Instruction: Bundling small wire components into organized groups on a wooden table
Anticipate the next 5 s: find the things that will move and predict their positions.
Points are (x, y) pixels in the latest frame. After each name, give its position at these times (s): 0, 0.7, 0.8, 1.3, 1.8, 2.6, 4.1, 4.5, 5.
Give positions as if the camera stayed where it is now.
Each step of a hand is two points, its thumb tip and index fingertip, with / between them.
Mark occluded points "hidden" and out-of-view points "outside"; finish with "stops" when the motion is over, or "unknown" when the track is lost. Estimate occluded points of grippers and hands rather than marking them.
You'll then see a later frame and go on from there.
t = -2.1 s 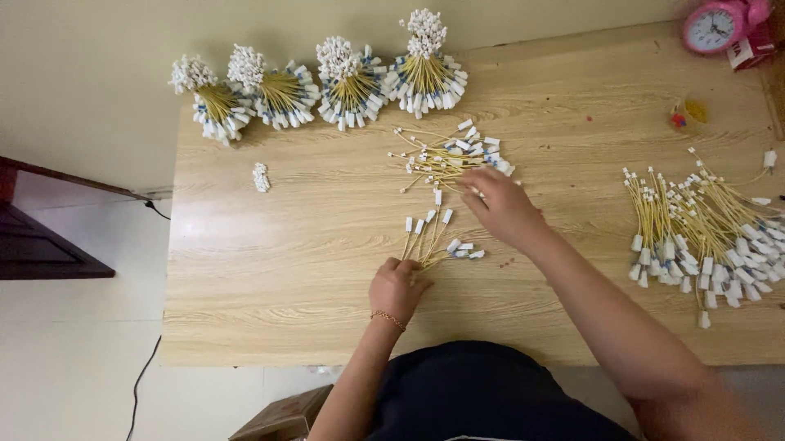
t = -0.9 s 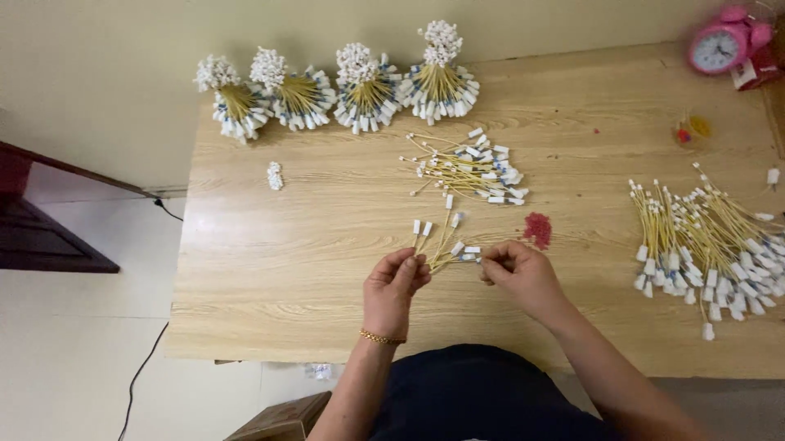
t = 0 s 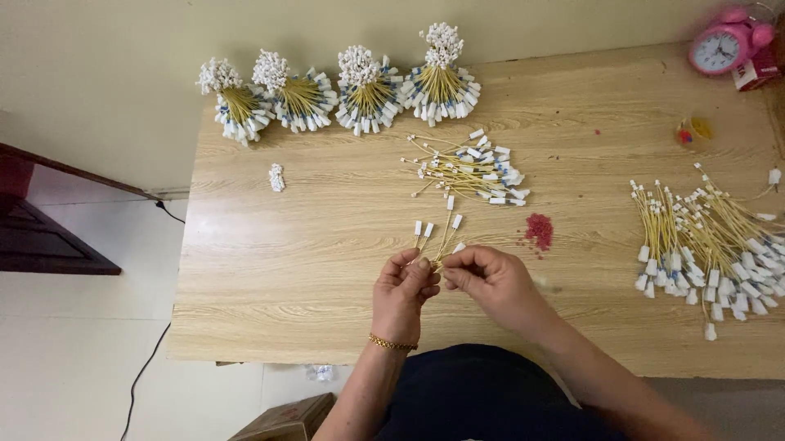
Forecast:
yellow wire with white connector: (439, 263) (468, 262) (467, 268) (462, 268) (459, 273) (466, 230) (511, 140) stops
yellow wire with white connector: (423, 243) (423, 243) (423, 243) (423, 243) (423, 243) (423, 243) (419, 248) (415, 254) (427, 259)
left hand: (425, 263)/(419, 255) (437, 271)/(428, 254) (438, 273)/(431, 254) (432, 272)/(427, 250) (440, 273)/(433, 250) (402, 275)/(398, 265) (402, 280)/(396, 276) (396, 288)/(390, 284) (390, 271)/(388, 266)
right hand: (447, 274)/(445, 264) (444, 277)/(440, 272) (447, 276)/(445, 269) (443, 277)/(444, 272) (456, 280)/(452, 274) (472, 245)/(467, 241) (512, 275)/(516, 273) (481, 273)/(476, 265) (465, 269)/(462, 264)

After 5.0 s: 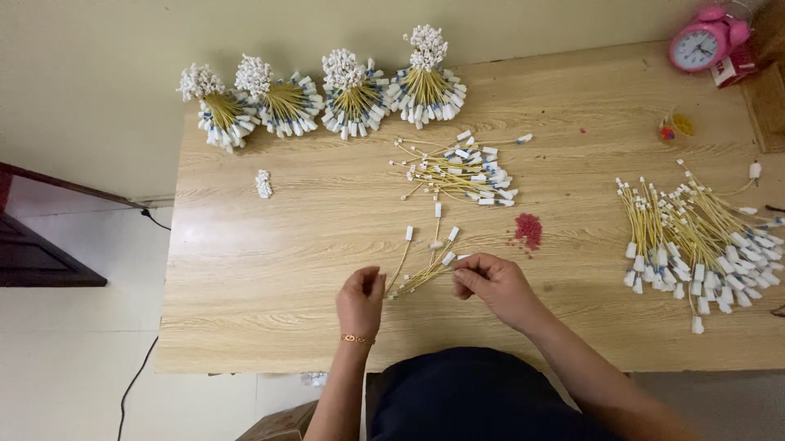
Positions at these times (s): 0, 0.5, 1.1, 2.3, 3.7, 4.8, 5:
yellow wire with white connector: (417, 268) (422, 262) (428, 266) (442, 263) (448, 260) (476, 150) (476, 150)
left hand: (381, 277)/(379, 273) (414, 256)/(415, 254) (419, 259)/(417, 252) (430, 261)/(425, 251) (436, 263)/(430, 251) (392, 270)/(378, 259) (389, 299)/(379, 284)
right hand: (456, 274)/(453, 269) (428, 265)/(426, 257) (432, 263)/(427, 262) (441, 271)/(441, 270) (450, 271)/(446, 258) (508, 269)/(510, 266) (510, 268)/(521, 269)

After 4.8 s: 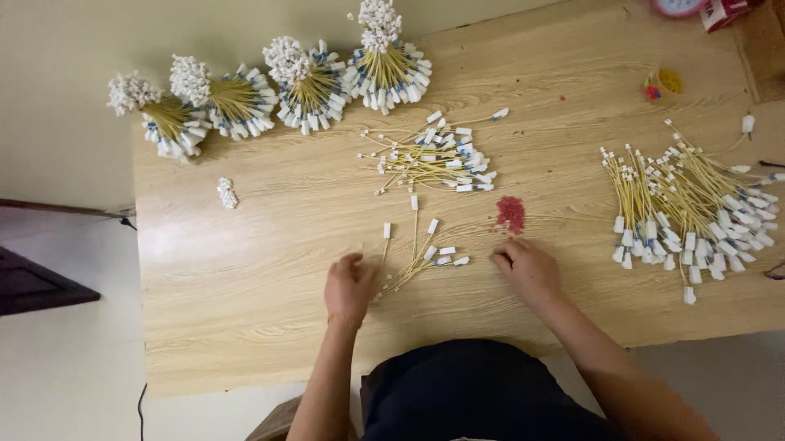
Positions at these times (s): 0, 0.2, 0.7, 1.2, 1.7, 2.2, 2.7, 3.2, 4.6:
yellow wire with white connector: (384, 255) (377, 264) (381, 272) (421, 259) (422, 267) (407, 282) (402, 261) (404, 263) (438, 194)
left hand: (375, 268)/(360, 257) (376, 297)/(364, 283) (366, 292)/(362, 287) (390, 256)/(391, 247) (405, 260)/(395, 245) (411, 264)/(402, 248) (406, 251)/(398, 233) (406, 257)/(395, 231) (416, 308)/(413, 307)
right hand: (493, 257)/(496, 253) (496, 254)/(508, 253) (476, 255)/(480, 241) (421, 272)/(419, 261) (419, 268)/(414, 260) (412, 270)/(412, 267) (409, 262)/(405, 256) (415, 265)/(409, 251) (487, 234)/(489, 232)

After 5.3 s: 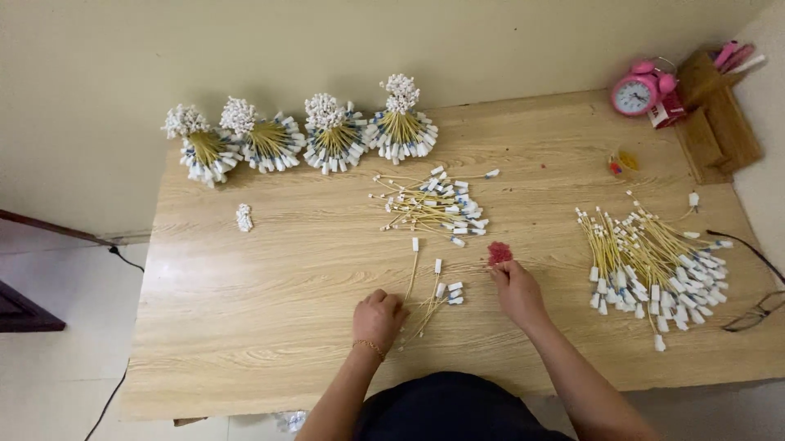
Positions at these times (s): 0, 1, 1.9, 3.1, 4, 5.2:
yellow wire with white connector: (412, 273) (410, 284) (394, 278) (348, 278) (363, 261) hidden
left hand: (405, 312)/(397, 307) (393, 316)/(387, 305) (389, 266)/(388, 261) (384, 252)/(378, 241) (397, 257)/(390, 234) (394, 293)/(398, 287)
right hand: (495, 271)/(497, 271) (478, 261)/(483, 260) (424, 256)/(418, 250) (390, 259)/(381, 251) (402, 260)/(395, 250) (483, 269)/(487, 263)

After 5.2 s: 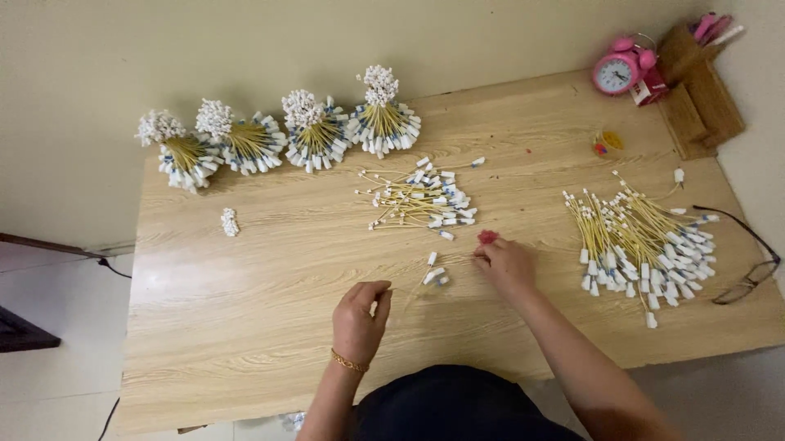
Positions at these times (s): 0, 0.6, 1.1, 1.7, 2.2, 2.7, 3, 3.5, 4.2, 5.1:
yellow wire with white connector: (412, 289) (394, 275) (412, 271) (412, 262) (397, 263) (396, 264) (393, 270) (398, 276) (403, 283) (389, 257)
left hand: (386, 292)/(390, 286) (390, 292)/(390, 290) (376, 276)/(376, 265) (383, 264)/(381, 253) (387, 267)/(387, 259) (393, 271)/(389, 259) (394, 272)/(383, 256) (392, 280)/(384, 258) (398, 280)/(388, 261) (389, 263)/(381, 240)
right hand: (476, 260)/(479, 254) (473, 253)/(478, 259) (466, 251)/(464, 253) (444, 249)/(438, 243) (403, 272)/(399, 256) (402, 269)/(399, 264) (396, 272)/(388, 271) (399, 277)/(393, 272) (403, 290)/(401, 282) (393, 260)/(386, 257)

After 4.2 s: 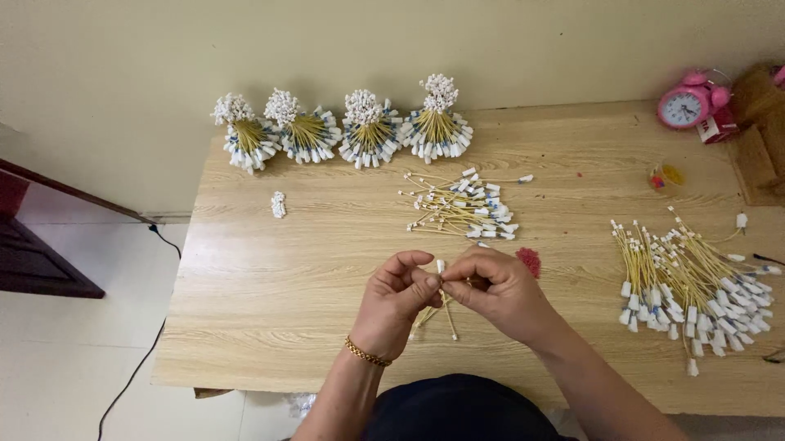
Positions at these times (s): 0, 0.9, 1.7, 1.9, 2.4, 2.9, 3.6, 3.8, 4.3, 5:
yellow wire with white connector: (442, 282) (428, 257) hidden hidden hidden hidden hidden hidden hidden hidden
yellow wire with white connector: hidden (395, 324) (410, 303) (412, 307) (426, 276) (441, 262) stops
left hand: (435, 279)/(428, 259) (427, 263)/(421, 240) (391, 333)/(382, 334) (380, 322)/(376, 323) (415, 268)/(416, 260) (425, 258)/(425, 252) (426, 253)/(431, 244) (430, 252)/(433, 243) (433, 252)/(423, 237) (438, 260)/(428, 241)
right hand: (442, 287)/(440, 279) (432, 260)/(426, 256) (506, 275)/(511, 274) (509, 269)/(516, 274) (510, 272)/(520, 272) (488, 255)/(490, 258) (455, 247)/(449, 254) (450, 250)/(447, 251) (446, 257)/(446, 249) (444, 258)/(442, 247)

